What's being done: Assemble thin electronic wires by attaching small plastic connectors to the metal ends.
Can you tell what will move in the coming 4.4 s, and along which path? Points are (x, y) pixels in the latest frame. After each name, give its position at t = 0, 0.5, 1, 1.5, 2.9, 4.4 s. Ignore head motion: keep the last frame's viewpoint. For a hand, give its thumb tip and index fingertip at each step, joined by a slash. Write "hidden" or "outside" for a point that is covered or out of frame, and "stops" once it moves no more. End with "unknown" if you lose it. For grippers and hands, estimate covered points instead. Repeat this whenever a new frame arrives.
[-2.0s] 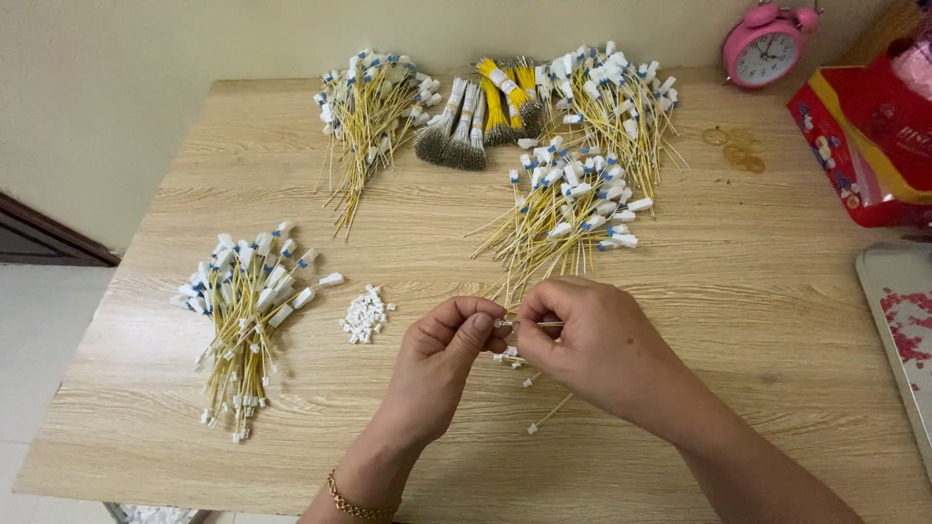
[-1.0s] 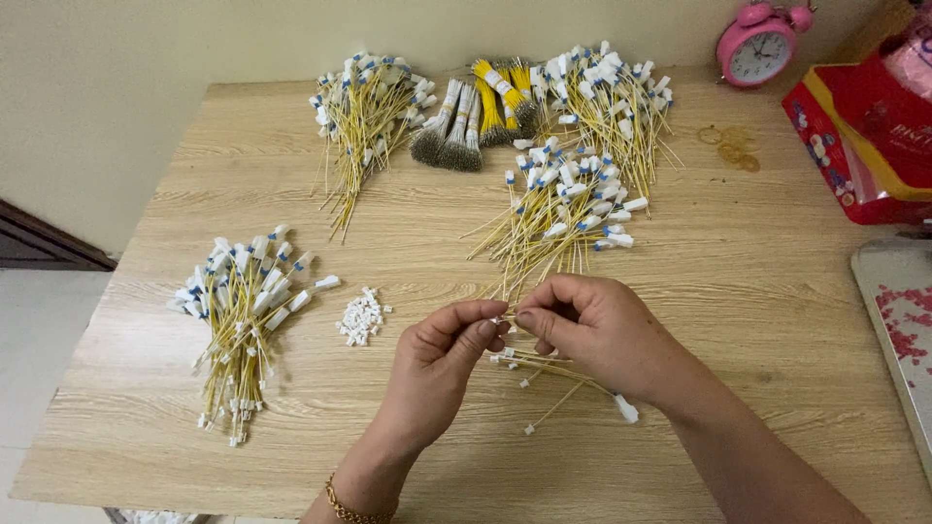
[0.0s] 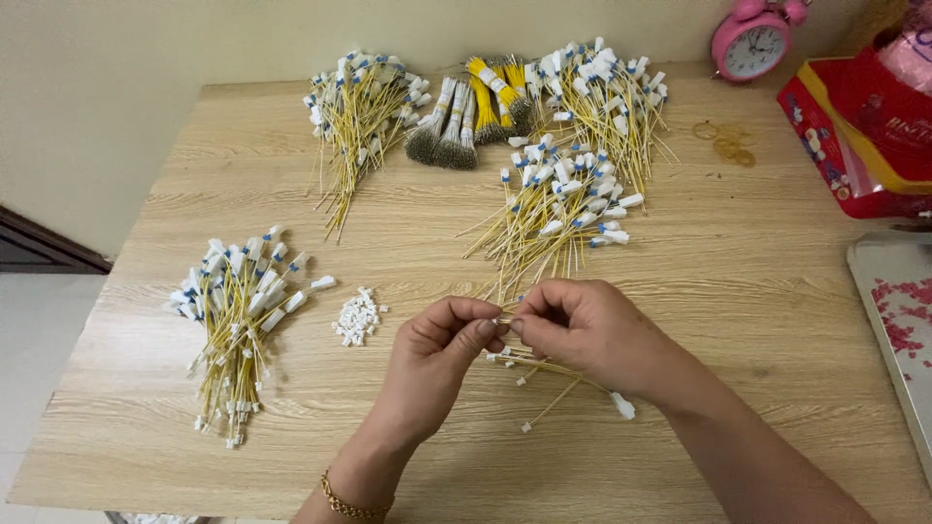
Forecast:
yellow wire with white and blue plug: (511, 322) (515, 322) (555, 336) hidden hidden hidden
yellow wire with white and blue plug: hidden hidden (541, 279) (521, 303) (481, 309) (496, 323)
small white connector: (495, 322) (505, 325) (504, 348) hidden hidden hidden
left hand: (490, 327)/(500, 317) (502, 335)/(510, 327) (473, 348)/(482, 329) (499, 318)/(486, 278) (460, 321)/(471, 313) (450, 323)/(461, 323)
right hand: (520, 333)/(519, 339) (520, 332)/(521, 342) (582, 299)/(569, 296) (528, 309)/(527, 294) (489, 314)/(487, 318) (485, 335)/(481, 337)

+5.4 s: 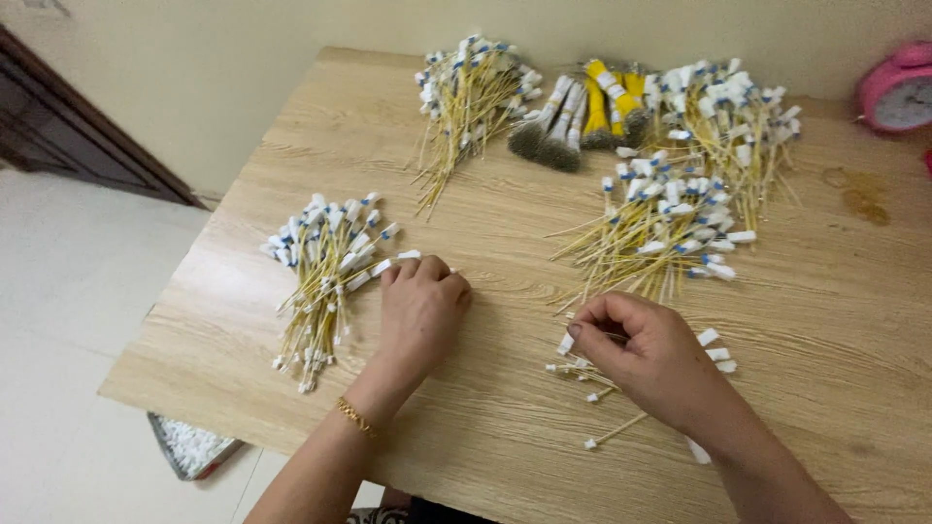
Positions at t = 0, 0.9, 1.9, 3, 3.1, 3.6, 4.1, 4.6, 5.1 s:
yellow wire with white and blue plug: (609, 333) (628, 336) (622, 343) (630, 340) (631, 342) (627, 339) (622, 337) (608, 338) (609, 338)
left hand: (470, 293)/(462, 289) (559, 335)/(571, 324) (556, 338)/(567, 324) (562, 342)/(574, 328) (564, 341)/(575, 329) (567, 340)/(575, 327) stops
right hand: (578, 337)/(577, 344) (597, 343)/(595, 345) (599, 351)/(602, 356) (601, 348)/(604, 353) (601, 348)/(603, 357) (602, 349)/(611, 351) (603, 343)/(599, 342) (606, 340)/(598, 341) (598, 348)/(593, 343)

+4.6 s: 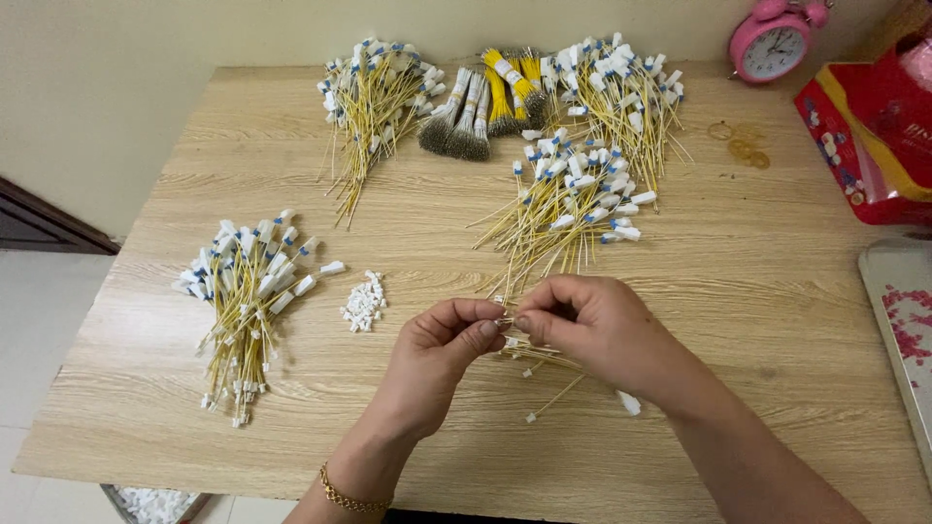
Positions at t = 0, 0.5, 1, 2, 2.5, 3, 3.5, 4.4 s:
yellow wire with white and blue plug: hidden hidden hidden hidden hidden (598, 236) (592, 203) (556, 259)
small white connector: (499, 322) (504, 323) (506, 324) (508, 326) (471, 278) stops
loose bunch of yellow wires with plugs: (568, 202) (568, 202) (568, 202) (568, 202) (568, 202) (567, 191) (551, 179) (527, 185)
left hand: (492, 331)/(499, 317) (498, 332)/(504, 318) (501, 332)/(507, 322) (506, 332)/(514, 324) (481, 348)/(489, 326) (585, 287)/(553, 235) (493, 234)/(485, 189) (484, 290)/(487, 289)
right hand: (525, 323)/(520, 325) (518, 332)/(514, 328) (519, 336)/(520, 342) (520, 340)/(522, 342) (648, 227)/(641, 218) (621, 250)/(618, 236) (634, 209)/(634, 193) (606, 267)/(614, 221)

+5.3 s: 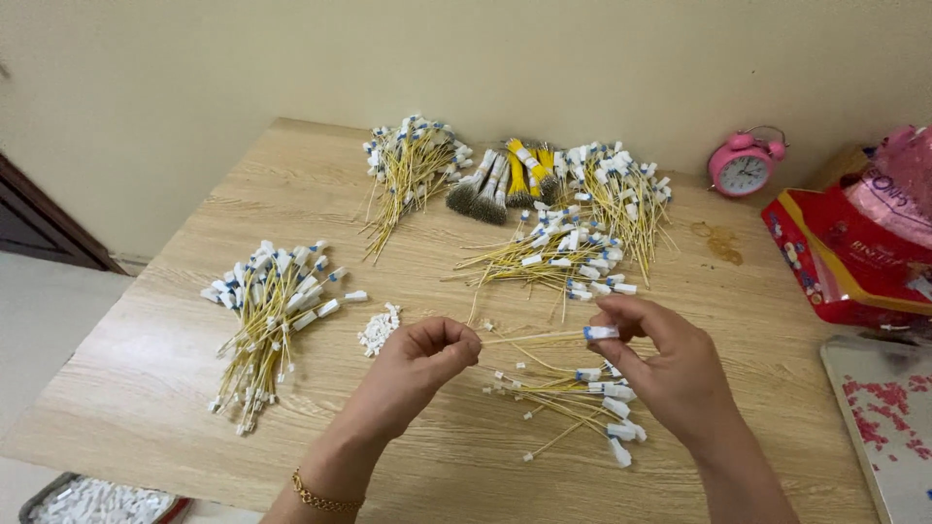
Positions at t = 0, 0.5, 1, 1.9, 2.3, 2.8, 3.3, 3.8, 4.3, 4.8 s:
yellow wire with white and blue plug: (545, 336) (499, 336) (496, 329) (524, 292) (527, 290) (526, 290) (514, 300) stops
small white connector: hidden hidden hidden hidden hidden (466, 291) (476, 300) stops
left hand: (476, 349)/(479, 354) (482, 348)/(490, 341) (476, 338)/(484, 332) (402, 318)/(387, 300) (406, 314)/(407, 312) (459, 301)/(461, 281) (470, 309)/(475, 296) (473, 303)/(480, 308) (467, 304)/(477, 295) (466, 305)/(474, 294)
right hand: (595, 351)/(598, 303) (502, 346)/(496, 336) (500, 342)/(493, 335) (504, 303)/(500, 304) (504, 301)/(498, 300) (508, 301)/(508, 311) (504, 304)/(503, 318) (497, 311)/(496, 316) (502, 306)/(501, 315) (495, 313)/(501, 317)

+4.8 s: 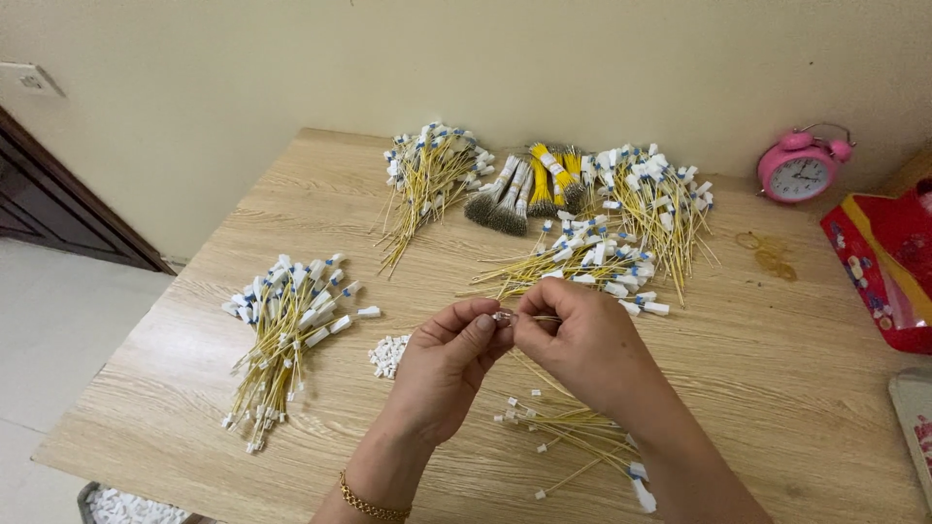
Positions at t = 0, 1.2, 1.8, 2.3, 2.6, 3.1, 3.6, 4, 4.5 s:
yellow wire with white and blue plug: (542, 317) (541, 318) (552, 387) (552, 387) (552, 387) (552, 387) hidden hidden hidden
yellow wire with white and blue plug: (483, 319) (483, 319) (479, 298) (470, 299) (483, 324) (504, 305) (499, 311) (496, 311) (488, 312)
small white connector: (501, 317) (507, 314) (501, 346) stops
left hand: (485, 321)/(493, 309) (503, 321)/(506, 293) (476, 314)/(475, 316) (476, 325)/(472, 317) (490, 331)/(496, 335) (467, 317)/(477, 324) (477, 326)/(484, 314) stops
right hand: (515, 332)/(521, 336) (529, 323)/(527, 331) (509, 336)/(499, 331) (516, 320)/(506, 301) (528, 329)/(511, 314) (532, 311)/(523, 280) (509, 320)/(505, 320) (509, 320)/(505, 322) (501, 320)/(498, 324)

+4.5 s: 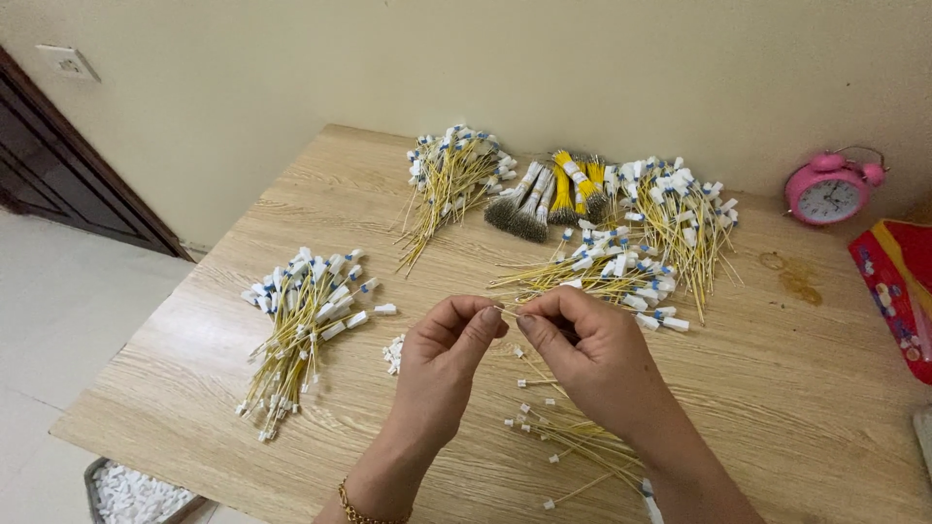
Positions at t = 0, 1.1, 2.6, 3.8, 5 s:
yellow wire with white and blue plug: (518, 316) (545, 334) (549, 337) (555, 338) (587, 381)
small white connector: hidden hidden (502, 334) (509, 336) (525, 379)
left hand: (493, 319)/(501, 314) (442, 346)/(433, 328) (494, 339)/(498, 324) (503, 346)/(503, 332) (524, 371)/(532, 365)
right hand: (523, 326)/(519, 329) (523, 341)/(519, 345) (529, 346)/(528, 350) (532, 347)/(537, 356) (634, 305)/(624, 311)

